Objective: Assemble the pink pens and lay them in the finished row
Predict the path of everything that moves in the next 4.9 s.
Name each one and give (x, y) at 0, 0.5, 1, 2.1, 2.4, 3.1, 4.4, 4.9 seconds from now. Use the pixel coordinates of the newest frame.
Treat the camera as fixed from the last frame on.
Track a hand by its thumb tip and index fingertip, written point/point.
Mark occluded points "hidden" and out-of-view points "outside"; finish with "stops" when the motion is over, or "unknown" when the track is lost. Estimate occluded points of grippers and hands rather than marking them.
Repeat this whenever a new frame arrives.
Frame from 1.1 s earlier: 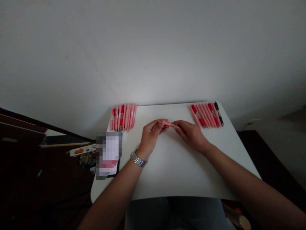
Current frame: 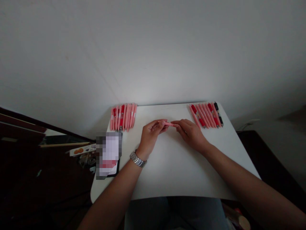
pink pen barrel: (175, 126) (175, 126) (175, 125) (175, 126) (176, 127) (177, 126) (180, 126) (181, 125)
pink pen grip section: (167, 123) (166, 123) (166, 122) (166, 123) (166, 123) (164, 121) (158, 120) (153, 122)
left hand: (164, 123)/(167, 121) (165, 123)/(167, 121) (164, 123)/(165, 122) (165, 123)/(165, 122) (165, 123)/(165, 122) (162, 122)/(162, 121) (153, 118)/(155, 118) (149, 117)/(152, 118)

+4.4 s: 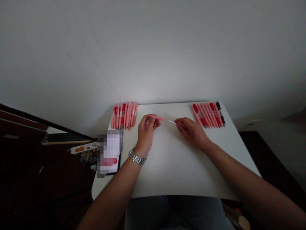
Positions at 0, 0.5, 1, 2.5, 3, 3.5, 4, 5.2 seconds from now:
small metal pen spring: hidden (169, 119) (169, 118) (168, 119) (168, 118) (168, 118) (166, 121) (157, 120)
left hand: (154, 116)/(156, 117) (150, 116)/(152, 116) (159, 120)/(154, 112) (156, 123)/(158, 121) (156, 123)/(158, 121) (155, 121)/(157, 120) (164, 123)/(164, 119) (160, 119)/(156, 119)

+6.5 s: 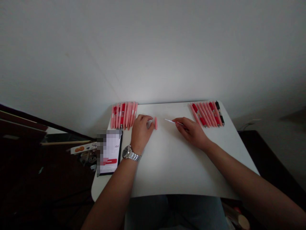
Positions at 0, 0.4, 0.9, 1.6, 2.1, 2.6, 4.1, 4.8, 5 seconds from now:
white pen refill: (173, 122) (173, 121) (173, 121) (173, 122) (173, 121) (173, 121) (168, 125) (164, 121) (160, 119)
left hand: (152, 122)/(154, 119) (153, 123)/(154, 119) (153, 123)/(154, 119) (149, 124)/(153, 119) (148, 122)/(152, 118) (157, 120)/(159, 117) (169, 128)/(169, 125) (165, 122)/(165, 121) (159, 118)/(159, 118)

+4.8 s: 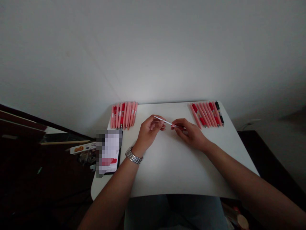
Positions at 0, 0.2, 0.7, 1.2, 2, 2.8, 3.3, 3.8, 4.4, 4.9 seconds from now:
white pen refill: (164, 121) (160, 119) (159, 120) (151, 119) (149, 120) (150, 120) (151, 121) (152, 123) (152, 126) (152, 126)
left hand: (165, 122)/(165, 121) (159, 118)/(159, 119) (158, 118)/(156, 117) (153, 117)/(149, 112) (149, 121)/(149, 119) (148, 121)/(150, 121) (148, 122)/(150, 121) (148, 122)/(151, 121) (148, 122)/(151, 121) (159, 122)/(161, 120)

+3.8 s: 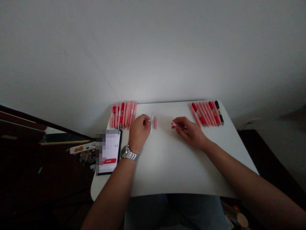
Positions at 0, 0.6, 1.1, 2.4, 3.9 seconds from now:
pink pen barrel: (177, 125) (176, 125) (174, 125) (170, 120) (168, 121)
left hand: (147, 121)/(151, 120) (147, 121)/(151, 120) (159, 122)/(161, 119) (162, 122)/(162, 120) (157, 123)/(159, 118)
right hand: (176, 129)/(174, 123) (175, 129)/(173, 124) (174, 128)/(174, 125) (176, 123)/(175, 120) (179, 122)/(177, 120)

